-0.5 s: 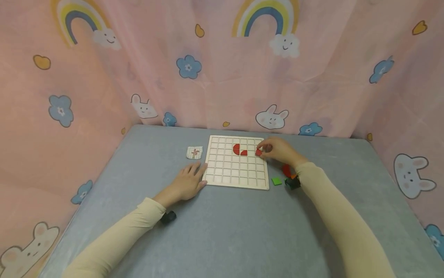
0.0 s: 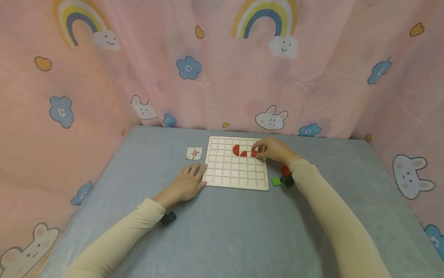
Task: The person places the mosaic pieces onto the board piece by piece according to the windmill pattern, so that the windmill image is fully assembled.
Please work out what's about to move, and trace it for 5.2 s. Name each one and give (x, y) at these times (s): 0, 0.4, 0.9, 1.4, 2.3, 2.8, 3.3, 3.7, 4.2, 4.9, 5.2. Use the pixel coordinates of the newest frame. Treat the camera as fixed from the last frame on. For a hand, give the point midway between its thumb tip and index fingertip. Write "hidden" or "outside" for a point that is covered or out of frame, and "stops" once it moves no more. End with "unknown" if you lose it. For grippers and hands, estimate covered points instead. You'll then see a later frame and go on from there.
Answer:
right hand: (259, 153) (257, 153) (257, 154) (257, 153) (257, 154) (258, 151) (278, 147) (297, 154) (297, 160) stops

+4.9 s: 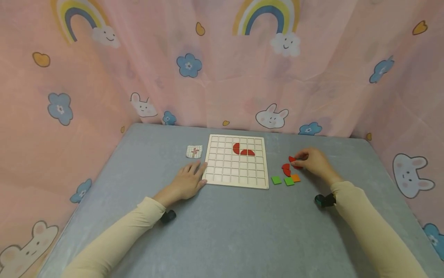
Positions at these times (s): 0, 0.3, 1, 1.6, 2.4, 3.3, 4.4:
red quarter-circle mosaic piece: (292, 159) (292, 159) (288, 151) (256, 152) (230, 156) stops
right hand: (298, 160) (298, 161) (296, 153) (265, 152) (238, 156) stops

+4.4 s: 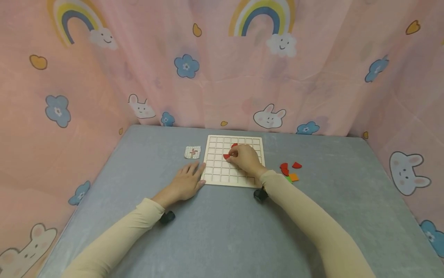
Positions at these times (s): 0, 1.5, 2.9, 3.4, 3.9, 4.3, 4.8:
right hand: (234, 156) (234, 156) (300, 158) (301, 164) stops

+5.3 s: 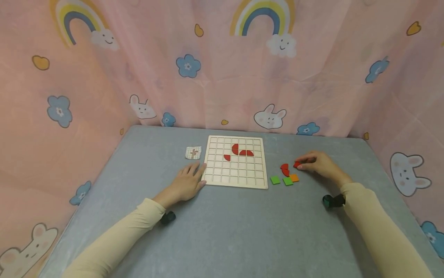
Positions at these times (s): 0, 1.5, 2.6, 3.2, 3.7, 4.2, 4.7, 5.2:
red quarter-circle mosaic piece: (297, 164) (248, 155) (235, 158) stops
right hand: (301, 164) (253, 154) (239, 157) stops

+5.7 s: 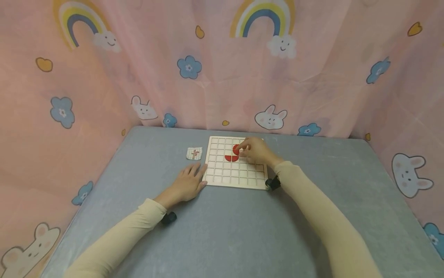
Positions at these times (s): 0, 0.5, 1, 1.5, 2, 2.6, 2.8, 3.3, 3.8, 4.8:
right hand: (244, 153) (269, 147) (292, 163) (294, 166) (293, 166) (291, 166) (291, 167) (291, 170) (288, 167) (286, 168)

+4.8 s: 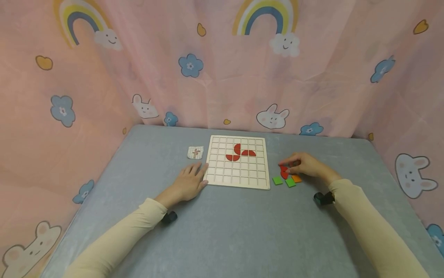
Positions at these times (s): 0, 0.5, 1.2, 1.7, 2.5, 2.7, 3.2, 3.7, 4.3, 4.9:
red quarter-circle mosaic piece: (284, 168) (284, 168) (275, 161) (257, 159) (245, 158) stops
right hand: (288, 168) (288, 167) (279, 161) (260, 158) (248, 158) stops

